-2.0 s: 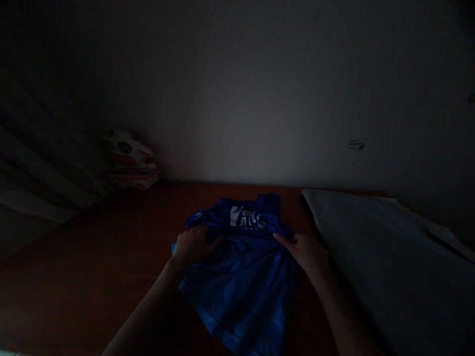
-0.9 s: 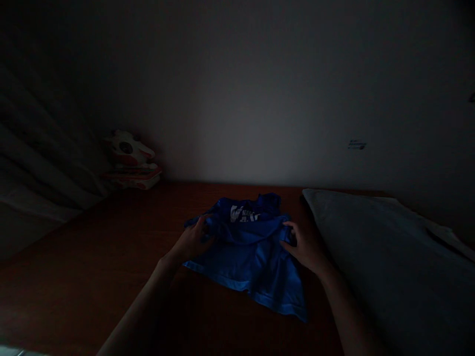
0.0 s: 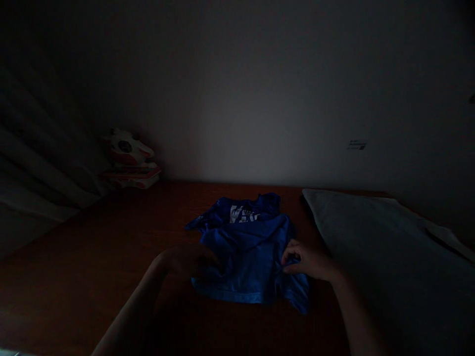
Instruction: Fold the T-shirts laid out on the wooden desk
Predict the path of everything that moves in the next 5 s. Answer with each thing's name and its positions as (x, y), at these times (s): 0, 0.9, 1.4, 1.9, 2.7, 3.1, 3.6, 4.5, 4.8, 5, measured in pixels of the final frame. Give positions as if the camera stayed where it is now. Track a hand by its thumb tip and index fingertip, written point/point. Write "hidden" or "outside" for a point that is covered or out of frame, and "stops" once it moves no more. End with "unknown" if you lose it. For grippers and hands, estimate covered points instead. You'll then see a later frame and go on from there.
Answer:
blue marathon T-shirt: (245, 250) (246, 249) (244, 286) (246, 286) (249, 283) (251, 281) (251, 285) (251, 268) (251, 275) (251, 274)
left hand: (206, 281)/(221, 271) (213, 223)/(209, 227) (215, 226)/(213, 227) (210, 224)/(211, 222) (207, 229)/(210, 225) (200, 231)/(201, 222) (194, 225)/(202, 213) (189, 218)/(190, 209) (198, 228)/(198, 220) (202, 235)/(204, 230)
right hand: (283, 271)/(282, 263) (283, 227)/(280, 231) (275, 230)/(277, 242) (283, 228)/(282, 224) (283, 227)/(281, 225) (300, 218)/(299, 218) (280, 237)/(284, 225) (319, 223)/(314, 217) (304, 225)/(302, 223) (282, 242)/(286, 235)

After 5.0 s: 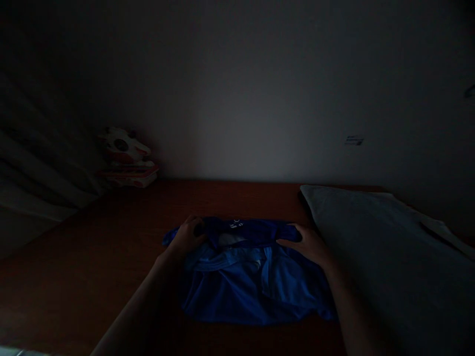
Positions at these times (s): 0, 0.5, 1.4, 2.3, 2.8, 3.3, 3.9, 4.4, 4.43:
blue marathon T-shirt: (251, 269) (251, 265) (252, 266) (247, 259) stops
left hand: (202, 232)/(203, 226) (198, 226)/(207, 220) (203, 222)/(206, 221) (217, 228)/(214, 219) (213, 231)/(214, 218) (201, 228)/(201, 218) (170, 219)/(169, 210) (199, 228)/(194, 217) (198, 228)/(193, 217)
right hand: (281, 237)/(284, 230) (308, 214)/(306, 212) (297, 216)/(297, 219) (284, 225)/(288, 214) (301, 220)/(303, 217) (285, 227)/(284, 230) (290, 227)/(291, 221) stops

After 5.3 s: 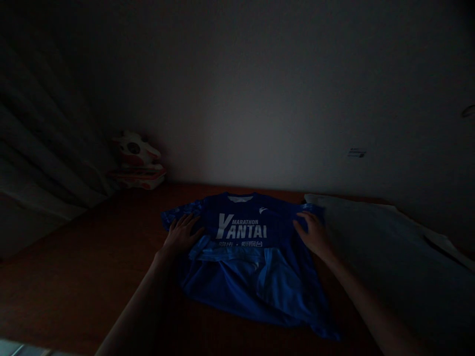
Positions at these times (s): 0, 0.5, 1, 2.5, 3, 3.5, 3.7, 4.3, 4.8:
blue marathon T-shirt: (249, 259) (250, 256) (249, 255) (242, 288) (245, 274) (240, 281) (238, 283) (238, 274) (238, 273)
left hand: (203, 229)/(198, 218) (198, 224)/(195, 213) (166, 225)/(168, 219) unknown
right hand: (295, 219)/(297, 212) (284, 247)/(289, 232) (288, 244)/(291, 234) (329, 307)/(317, 307) (330, 310)/(325, 297) (330, 325)/(327, 303) (290, 322)/(285, 289) (240, 248)/(240, 242) (246, 245)/(243, 242)

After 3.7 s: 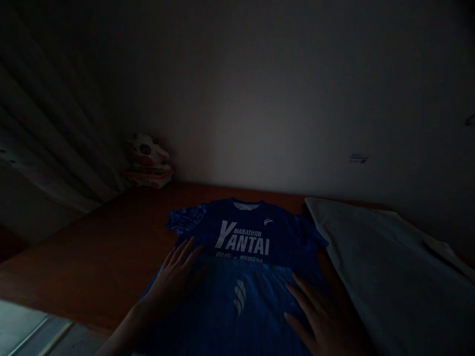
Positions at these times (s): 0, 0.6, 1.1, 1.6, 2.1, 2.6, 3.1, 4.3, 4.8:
blue marathon T-shirt: (240, 277) (240, 271) (241, 270) (238, 268) (239, 269) (239, 269) (238, 270) (240, 266) (238, 265)
left hand: (200, 268)/(200, 248) (180, 218)/(172, 214) (176, 221)/(178, 216) (191, 208)/(198, 219) (209, 231)/(212, 225) (223, 221)/(218, 212) (222, 222)/(223, 214) (230, 222)/(224, 213) (229, 221)/(227, 214)
right hand: (288, 315)/(284, 285) (243, 246)/(244, 240) (249, 243)/(246, 240) (250, 243)/(246, 242) (231, 235)/(238, 240) (233, 236)/(235, 239) (234, 235)/(234, 238) (298, 226)/(304, 232) (286, 240)/(288, 222)

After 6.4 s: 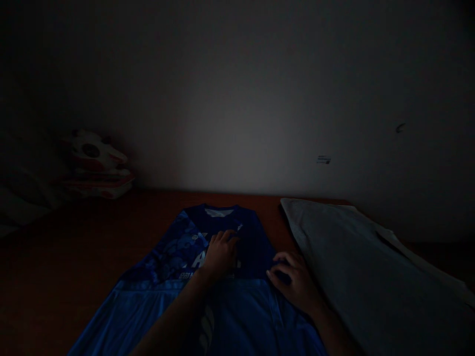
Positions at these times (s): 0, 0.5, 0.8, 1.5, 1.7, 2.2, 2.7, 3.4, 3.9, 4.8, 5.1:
blue marathon T-shirt: (211, 283) (211, 284) (210, 286) (210, 290) (210, 289) (211, 284) (219, 281) (220, 284) (223, 293) (226, 306) (229, 272)
left hand: (233, 247)/(241, 240) (229, 242)/(228, 232) (223, 234)/(212, 223) (207, 238)/(208, 234) (204, 235)/(204, 231) (207, 237)/(197, 226) (205, 219)/(206, 216) (148, 286)/(147, 265) (138, 289)/(142, 283) (131, 266)/(131, 265) (145, 248)/(148, 237)
right hand: (268, 272)/(271, 277) (271, 267)/(271, 269) (271, 265)/(271, 268) (271, 266)/(272, 271) (273, 263)/(274, 264) (242, 262)/(246, 243) (249, 249)/(252, 234) (278, 306)/(277, 277) (305, 325)/(291, 303) (325, 265)/(317, 269) (309, 261)/(304, 253)

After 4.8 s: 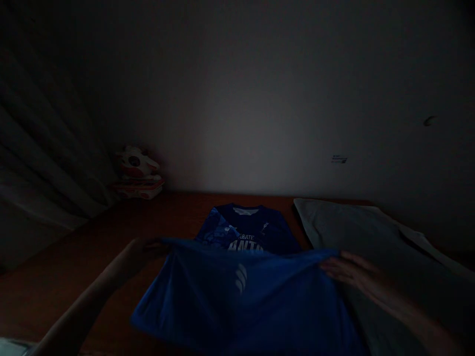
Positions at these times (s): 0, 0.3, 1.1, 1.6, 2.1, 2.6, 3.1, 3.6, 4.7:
blue marathon T-shirt: (242, 279) (245, 256) (241, 291) (239, 282) (243, 274) stops
left hand: (172, 245)/(170, 246) (179, 234)/(181, 227) (162, 272)/(166, 270) (194, 223)/(191, 229) (220, 238)/(216, 226) (241, 243)/(237, 229) (242, 244)/(242, 234) (237, 239)/(238, 234) (228, 239)/(229, 238)
right hand: (332, 255)/(326, 260) (318, 253)/(314, 247) (330, 288)/(335, 295) (302, 228)/(302, 231) (275, 240)/(279, 229) (257, 239)/(260, 230) (258, 239)/(259, 232) (264, 237)/(263, 232) (269, 244)/(268, 240)

